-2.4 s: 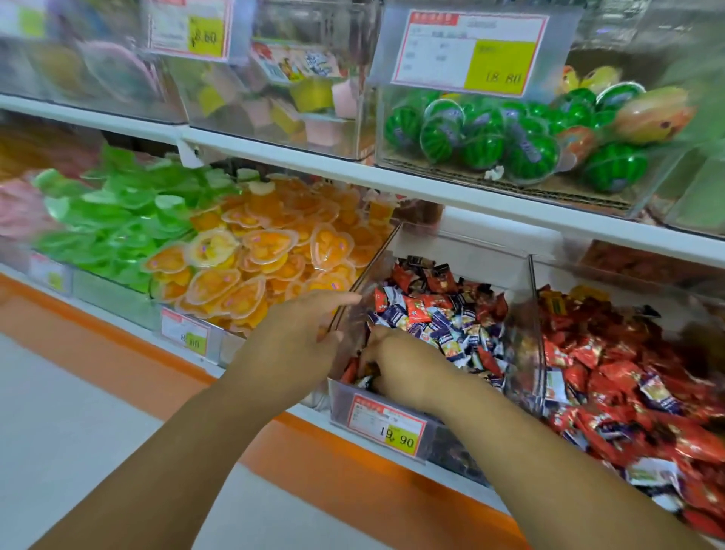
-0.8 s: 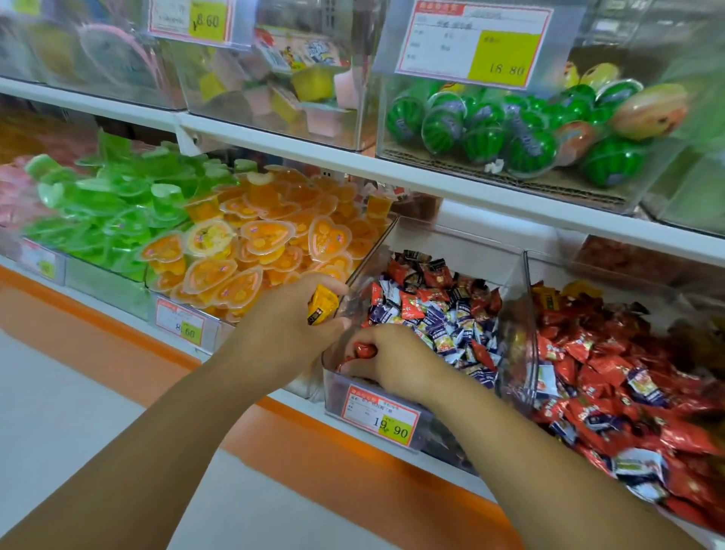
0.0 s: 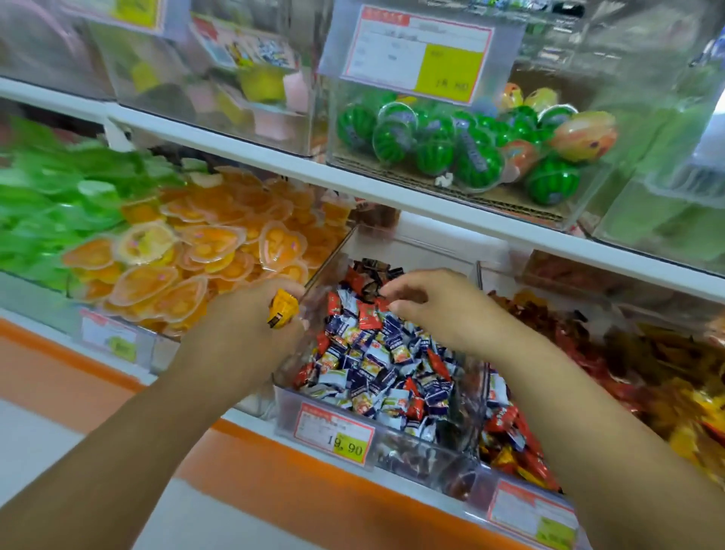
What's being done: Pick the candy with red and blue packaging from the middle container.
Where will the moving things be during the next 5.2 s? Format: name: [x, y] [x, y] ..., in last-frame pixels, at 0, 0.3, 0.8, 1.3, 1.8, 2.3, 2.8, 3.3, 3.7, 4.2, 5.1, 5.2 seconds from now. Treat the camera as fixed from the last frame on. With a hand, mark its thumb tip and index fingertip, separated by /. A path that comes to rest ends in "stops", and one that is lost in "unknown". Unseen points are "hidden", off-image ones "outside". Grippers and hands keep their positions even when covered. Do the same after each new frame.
yellow wrapped candy: [282, 308] [285, 310] [289, 310] [310, 310] [287, 315] [286, 312] [292, 312] [324, 333] [319, 323] [299, 322] stops
red wrapped candies: [369, 316] [362, 309] [352, 297] hidden hidden hidden hidden hidden hidden hidden hidden hidden
red wrapped candies: hidden hidden hidden hidden [397, 288] [393, 269] [353, 289] [557, 307] hidden hidden hidden hidden
left hand: [308, 316]/[312, 298] [305, 314]/[312, 284] [310, 309]/[311, 271] [333, 309]/[341, 284] [308, 313]/[318, 281] [309, 310]/[311, 265] [312, 314]/[316, 269] [354, 338]/[358, 298] [349, 329]/[352, 290] [325, 318]/[330, 272] [320, 327]/[323, 282] [319, 328]/[323, 283]
right hand: [388, 300]/[376, 292] [371, 307]/[356, 289] [336, 303]/[340, 301] [503, 291]/[504, 278] [392, 290]/[390, 287] [404, 273]/[392, 266] [354, 293]/[351, 288] [536, 309]/[543, 287] [487, 346]/[498, 306] [422, 303]/[413, 287] [390, 312]/[376, 292] [407, 316]/[391, 300]

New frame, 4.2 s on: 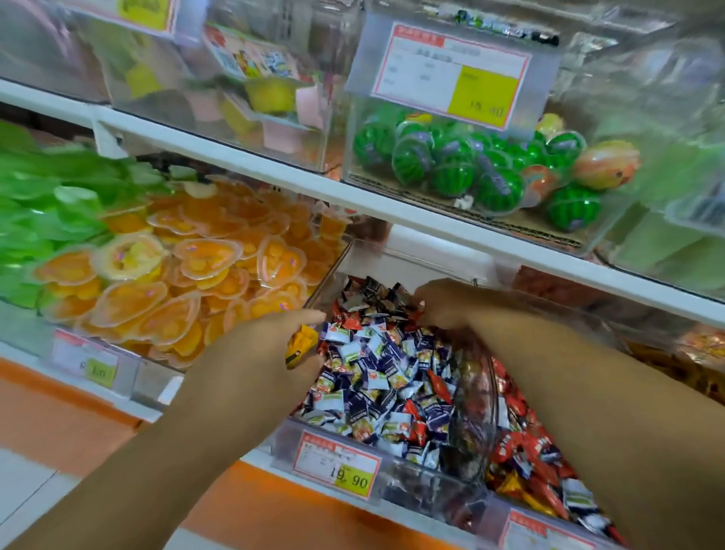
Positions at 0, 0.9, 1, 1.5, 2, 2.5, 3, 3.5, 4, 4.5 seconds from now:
yellow wrapped candy: [300, 345] [298, 344] [297, 344] [293, 343] [298, 343] [295, 342] [313, 354] [325, 353] [315, 358] [307, 357]
red wrapped candies: hidden [379, 341] [379, 341] [394, 319] [359, 345] [379, 385] [390, 389] [567, 342] hidden hidden
left hand: [329, 341]/[334, 291] [323, 351]/[325, 301] [322, 351]/[326, 303] [320, 348]/[324, 302] [322, 347]/[326, 298] [320, 347]/[325, 298] [339, 361]/[343, 313] [353, 363]/[359, 322] [345, 367]/[354, 322] [336, 365]/[343, 318]
right hand: [418, 321]/[408, 303] [391, 332]/[375, 311] [407, 336]/[390, 319] [388, 324]/[371, 312] [358, 349]/[352, 337] [385, 383]/[370, 363] [376, 392]/[363, 366] [528, 345]/[522, 315] [388, 435]/[364, 402] [422, 412]/[403, 399]

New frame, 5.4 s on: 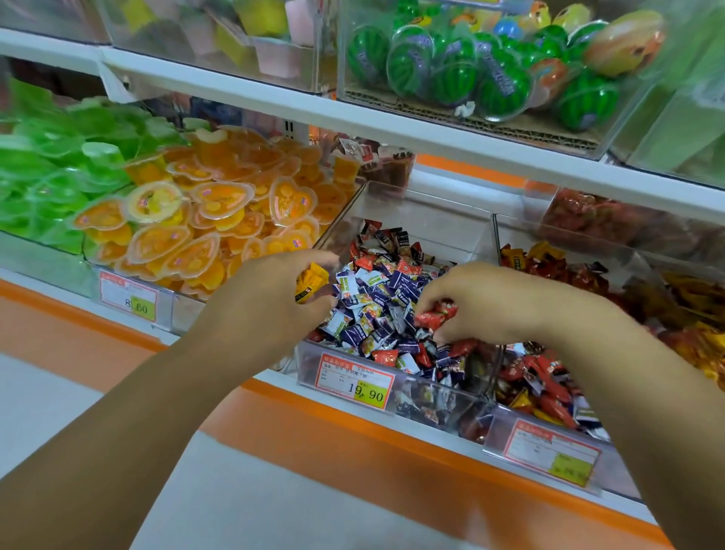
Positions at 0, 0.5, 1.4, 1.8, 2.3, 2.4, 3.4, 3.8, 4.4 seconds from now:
yellow wrapped candy: [310, 282] [312, 284] [331, 286] [305, 279] [302, 280] [305, 278] [326, 294] [327, 287] [315, 287]
red wrapped candies: [434, 316] [399, 342] hidden hidden hidden hidden hidden hidden hidden
red wrapped candies: hidden hidden hidden hidden hidden hidden [406, 267] [400, 268] [371, 232]
left hand: [338, 290]/[344, 250] [340, 293]/[346, 254] [360, 291]/[355, 256] [328, 286]/[335, 244] [327, 284]/[335, 241] [329, 281]/[336, 240] [361, 302]/[364, 252] [351, 293]/[362, 254] [345, 286]/[351, 238]
right hand: [425, 336]/[406, 311] [388, 354]/[381, 355] [440, 346]/[414, 329] [377, 255]/[368, 248] [352, 268]/[352, 253] [350, 263]/[351, 249] [427, 256]/[410, 257] [398, 271]/[398, 265] [366, 236]/[370, 256]

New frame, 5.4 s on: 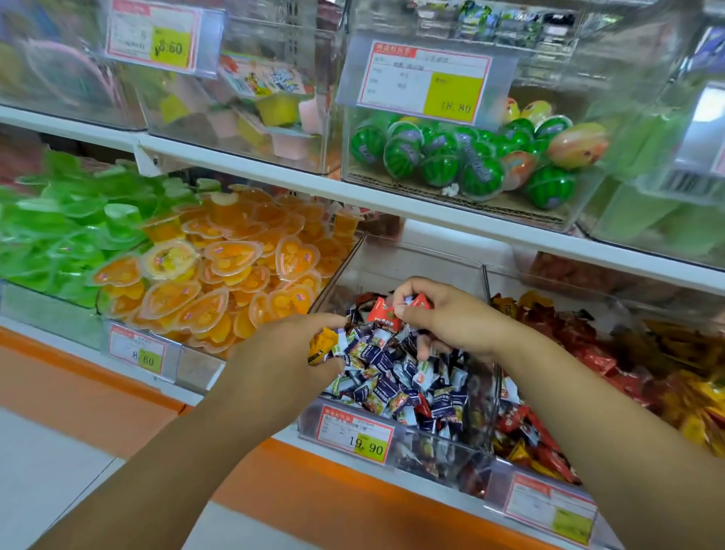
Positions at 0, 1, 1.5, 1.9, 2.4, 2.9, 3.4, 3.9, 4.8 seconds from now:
yellow wrapped candy: [323, 345] [338, 346] [326, 347] [332, 345] [315, 340] [317, 333] [318, 335] [321, 335] [334, 340]
red wrapped candies: hidden [422, 334] [407, 351] [550, 295] hidden hidden hidden hidden hidden
red wrapped candies: hidden hidden hidden hidden hidden [403, 269] [389, 292] [365, 300] hidden
left hand: [345, 351]/[351, 307] [364, 355]/[368, 314] [353, 352]/[360, 312] [360, 353]/[367, 315] [342, 343]/[346, 295] [343, 336]/[350, 293] [345, 331]/[349, 284] [344, 337]/[350, 289] [355, 347]/[360, 304]
right hand: [393, 307]/[393, 311] [407, 338]/[386, 259] [406, 358]/[398, 344] [523, 307]/[515, 286] [449, 328]/[429, 324] [402, 278]/[389, 270] [383, 298]/[378, 298] [360, 303]/[363, 308] [522, 325]/[517, 292]

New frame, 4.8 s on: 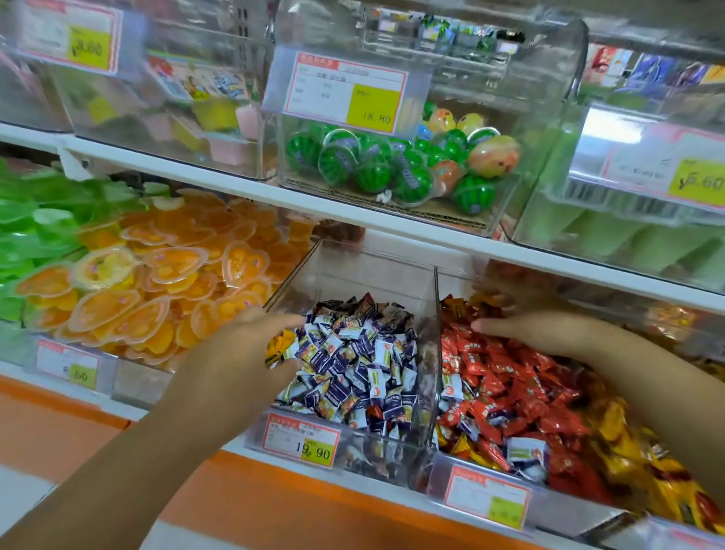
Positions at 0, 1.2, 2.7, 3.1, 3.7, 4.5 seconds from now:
yellow wrapped candy: [281, 346] [265, 331] stops
red wrapped candy: hidden hidden [337, 300] [476, 294] hidden hidden
left hand: [302, 353]/[309, 309] [264, 338]/[289, 285] [269, 332]/[288, 281] [274, 342]/[291, 297] [278, 330]/[292, 285] [259, 341]/[286, 294]
right hand: [467, 325]/[464, 294] [354, 289]/[345, 283] [339, 302]/[332, 296] [470, 294]/[466, 281] [388, 306]/[365, 301] [354, 313]/[346, 304]

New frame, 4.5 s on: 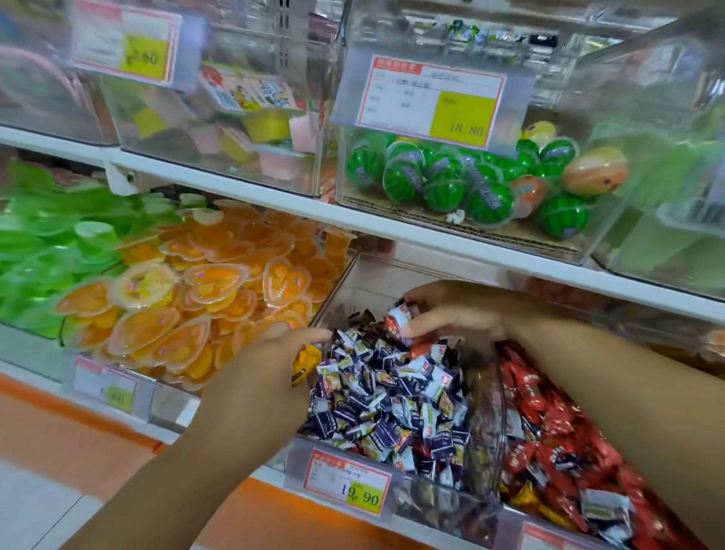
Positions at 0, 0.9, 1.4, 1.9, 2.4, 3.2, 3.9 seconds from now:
red wrapped candies: [398, 323] [420, 338] [408, 355] [406, 369] [540, 308] hidden hidden
left hand: [301, 367]/[330, 316] [295, 373]/[329, 317] [309, 368]/[330, 321] [307, 369]/[330, 321] [312, 368]/[329, 324] [311, 370]/[336, 326] [312, 375]/[336, 336]
right hand: [400, 336]/[389, 325] [416, 353]/[403, 332] [400, 362]/[386, 354] [402, 380]/[388, 372] [519, 319]/[513, 308] [431, 437]/[393, 408] [411, 446]/[383, 413]

